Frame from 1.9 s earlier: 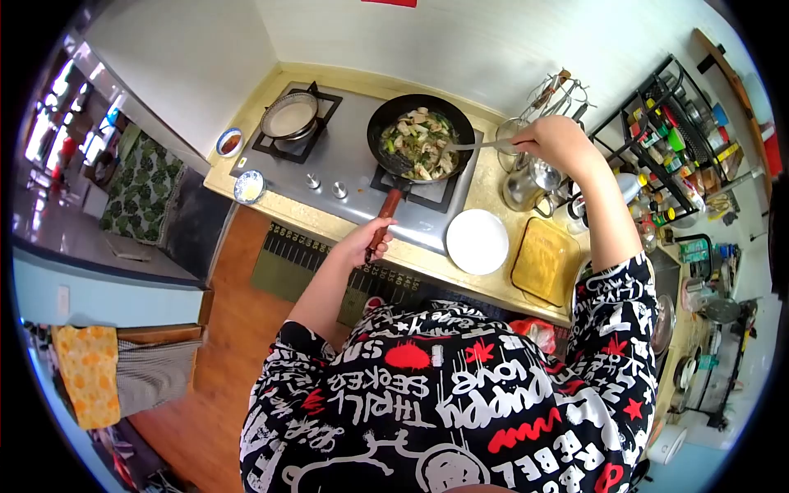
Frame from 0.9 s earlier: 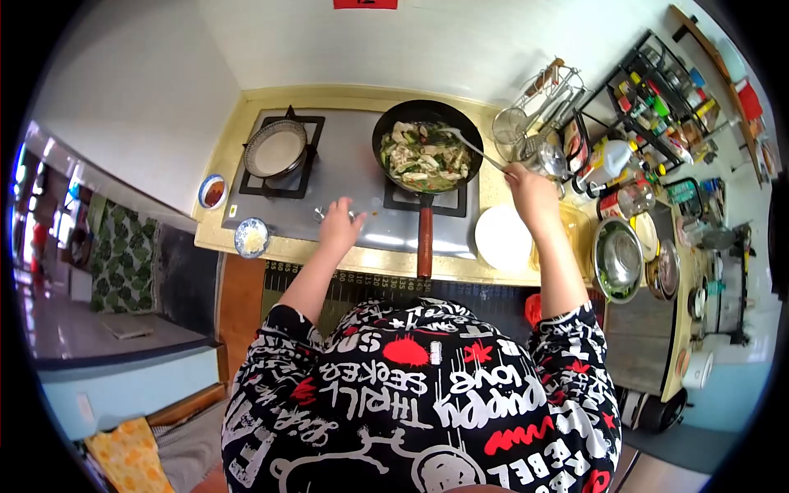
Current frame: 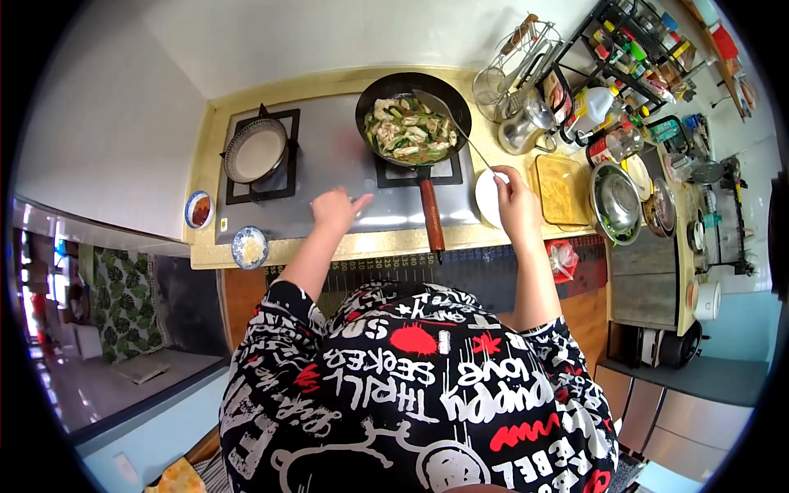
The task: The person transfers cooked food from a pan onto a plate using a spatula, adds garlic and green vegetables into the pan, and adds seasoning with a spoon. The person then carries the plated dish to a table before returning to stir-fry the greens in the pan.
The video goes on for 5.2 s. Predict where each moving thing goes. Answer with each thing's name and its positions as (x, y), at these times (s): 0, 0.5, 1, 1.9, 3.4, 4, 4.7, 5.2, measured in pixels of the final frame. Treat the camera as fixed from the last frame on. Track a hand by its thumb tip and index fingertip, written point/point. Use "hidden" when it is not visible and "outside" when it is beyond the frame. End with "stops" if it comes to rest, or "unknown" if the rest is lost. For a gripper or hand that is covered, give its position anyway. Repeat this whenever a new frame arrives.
black wok with wooden handle: (413, 120) (416, 119) (456, 153) (506, 172) (517, 174) (526, 173) stops
metal spatula: (466, 138) (431, 132) (519, 142) (559, 194) (557, 230) (570, 231) (562, 225) (560, 205)
stir-fried meat and green vegetables: (411, 129) (414, 131) (458, 169) (508, 200) (534, 202) (550, 204) (548, 204) (550, 213)
left hand: (369, 198)/(340, 200) (443, 195)/(438, 209) (459, 258)/(448, 256) (510, 287)/(494, 270) (509, 283)/(494, 276) (516, 280)/(502, 274) stops
right hand: (497, 181)/(497, 173) (465, 159)/(462, 149) (564, 173)/(558, 162) (586, 222)/(579, 214) (591, 256)/(583, 249) (602, 257)/(597, 248) (592, 251)/(590, 238) (582, 233)/(579, 222)

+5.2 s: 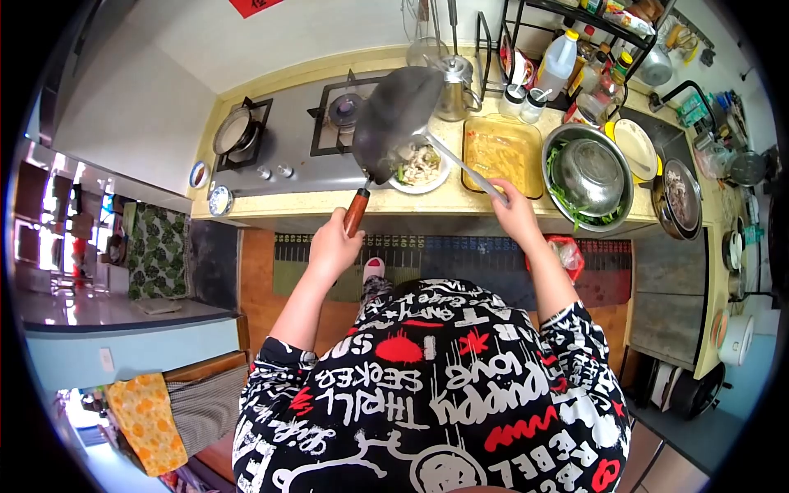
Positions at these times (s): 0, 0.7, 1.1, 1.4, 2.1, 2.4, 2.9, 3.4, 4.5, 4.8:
black wok with wooden handle: (396, 123) (397, 118) (393, 118) (384, 117) (378, 114) (379, 113) (391, 120) (388, 113) (354, 118) (348, 107)
metal spatula: (456, 160) (454, 175) (461, 174) (452, 170) (447, 174) (457, 177) (457, 185) (465, 179) (373, 126) (386, 143)
left hand: (361, 233)/(346, 221) (360, 232)/(345, 220) (361, 232)/(346, 221) (358, 232)/(342, 222) (356, 228)/(340, 220) (358, 229)/(342, 221) (356, 236)/(341, 223) (352, 231)/(338, 218) (341, 242)/(338, 228) (341, 235)/(336, 221)
right hand: (493, 197)/(493, 184) (490, 219)/(487, 212) (501, 219)/(496, 212) (485, 213)/(484, 206) (484, 215)/(483, 207) (495, 221)/(492, 213) (498, 216)/(496, 205) (507, 212)/(505, 201) (424, 166)/(421, 156) (445, 168)/(442, 155)

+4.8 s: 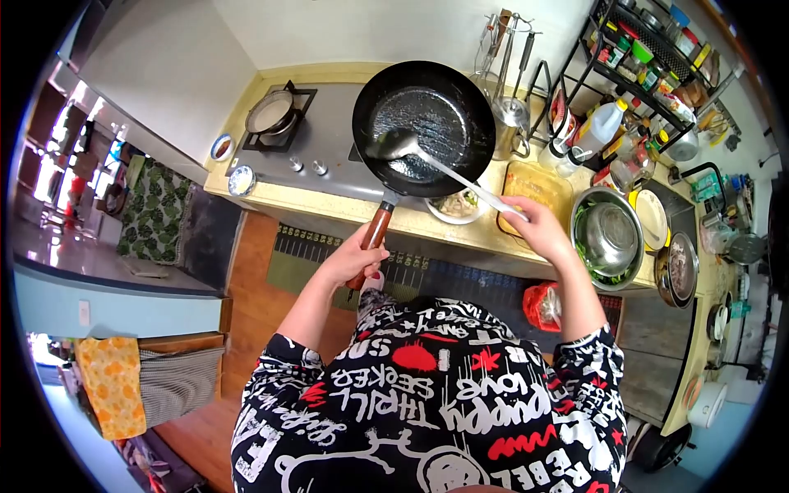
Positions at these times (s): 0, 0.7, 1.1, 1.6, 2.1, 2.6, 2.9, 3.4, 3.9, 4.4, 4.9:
black wok with wooden handle: (423, 128) (415, 114) (400, 112) (392, 116) (377, 118) (379, 121) (378, 121) (365, 119) (382, 110) stops
metal spatula: (452, 174) (494, 196) (499, 230) (516, 203) (483, 202) (497, 205) (500, 203) (424, 142) (398, 136) (391, 137) (393, 142)
left hand: (387, 254)/(384, 238) (380, 236)/(372, 222) (376, 232)/(369, 219) (373, 237)/(363, 229) (366, 236)/(358, 223) (367, 238)/(360, 225) (366, 235)/(360, 225) (340, 209)/(339, 205) (353, 182)/(352, 181) (353, 173)/(356, 181) (364, 178)/(369, 185)
right hand: (504, 213)/(501, 199) (531, 242)/(531, 229) (544, 271)/(527, 275) (564, 244)/(556, 245) (529, 242)/(525, 225) (538, 247)/(539, 235) (542, 250)/(543, 238) (451, 196)/(452, 177) (398, 167)/(407, 153) (374, 172)/(391, 155) (383, 181)/(397, 161)

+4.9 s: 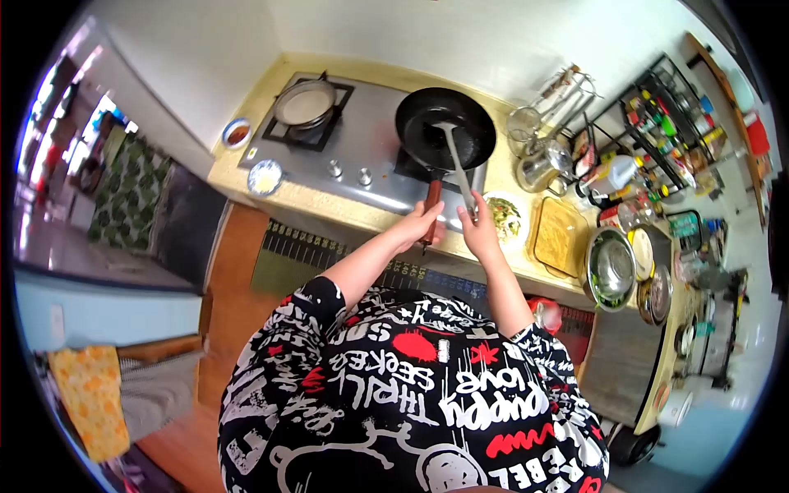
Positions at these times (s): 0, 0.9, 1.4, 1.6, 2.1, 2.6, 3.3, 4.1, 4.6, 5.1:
stainless steel oil pot: (544, 166) (544, 166) (544, 166) (544, 166) (543, 165) (537, 172) (529, 155) (531, 148) (530, 147) (528, 154)
left hand: (442, 204)/(435, 208) (245, 193)/(235, 193) (335, 171)/(330, 156) (386, 184)/(382, 167) (429, 199)/(411, 184) (441, 205)/(425, 205) (443, 202)/(436, 216) stops
right hand: (460, 209)/(473, 191) (365, 173)/(364, 157) (448, 178)/(454, 170) (534, 198)/(540, 194) (559, 179)/(554, 185) (558, 187)/(550, 191) (556, 158)/(554, 169) (551, 140)/(555, 148) (550, 137)/(553, 144) (555, 155)/(550, 167)

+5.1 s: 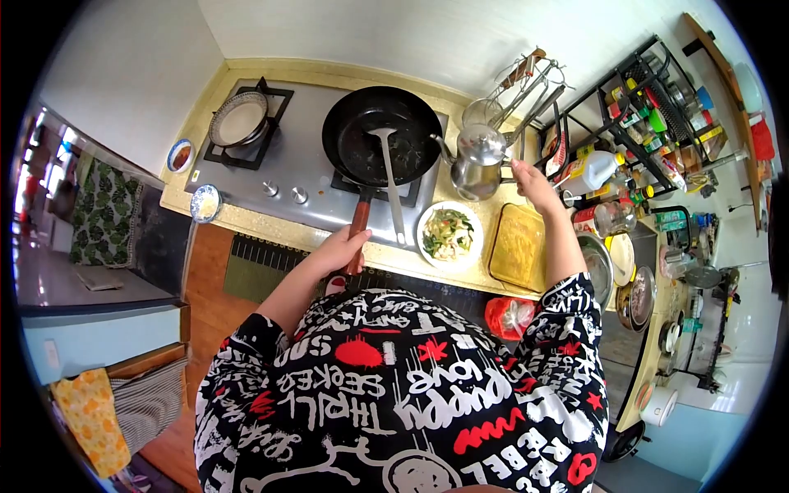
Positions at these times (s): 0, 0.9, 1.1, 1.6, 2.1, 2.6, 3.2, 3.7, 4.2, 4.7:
black wok with wooden handle: (382, 137) (391, 140) (387, 139) (374, 138) (370, 136) (373, 101) (380, 77) (378, 77) (379, 77) (382, 86)
stainless steel oil pot: (478, 160) (501, 168) stops
left hand: (369, 231)/(366, 240) (372, 228)/(369, 235) (376, 232)/(368, 238) (333, 205)/(317, 202) (308, 202)/(301, 190) (311, 197)/(300, 191) (301, 206)/(301, 194) (292, 200)/(301, 200) (293, 205)/(301, 196) (297, 196)/(306, 179)
right hand: (511, 162)/(506, 175) (526, 185)/(519, 191) (515, 185)/(520, 190) (382, 222)/(406, 208) (348, 247)/(350, 244) (363, 228)/(368, 216) (373, 224)/(376, 209) stops

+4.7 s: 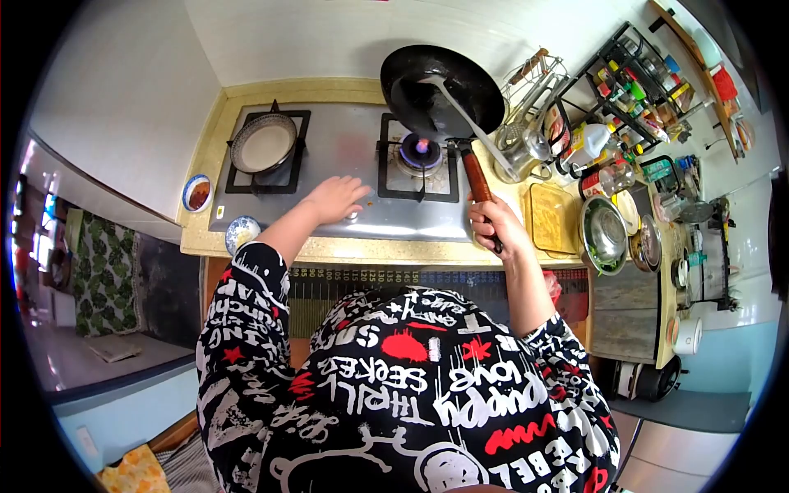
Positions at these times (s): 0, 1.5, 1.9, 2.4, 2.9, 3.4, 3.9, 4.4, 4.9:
black wok with wooden handle: (441, 92) (432, 138) (438, 134) (431, 141) stops
metal spatula: (473, 124) (458, 158) (507, 147) (481, 166) (468, 166) stops
small blue-and-white floral bowl: (242, 233) (242, 233) (242, 233) (242, 233) (243, 238) (272, 228) (383, 158) (438, 108) (413, 107)
chopped garlic pieces: (243, 237) (243, 237) (243, 237) (243, 237) (245, 241) (273, 233) (341, 192) (423, 149) (421, 158)
left hand: (361, 208)/(366, 190) (455, 229)/(445, 235) (453, 217)/(445, 227) (438, 222)/(443, 232) (243, 250)/(228, 252) (250, 239)/(251, 227) (361, 169)/(364, 133) (417, 108)/(446, 98) (405, 117)/(398, 86)
right hand: (477, 208)/(470, 198) (472, 200)/(478, 187) (535, 165)/(536, 161) (508, 201)/(509, 189) (357, 240)/(352, 220) (277, 236)/(275, 229) (359, 165)/(359, 152) (425, 132)/(421, 131) (482, 111)/(471, 102)

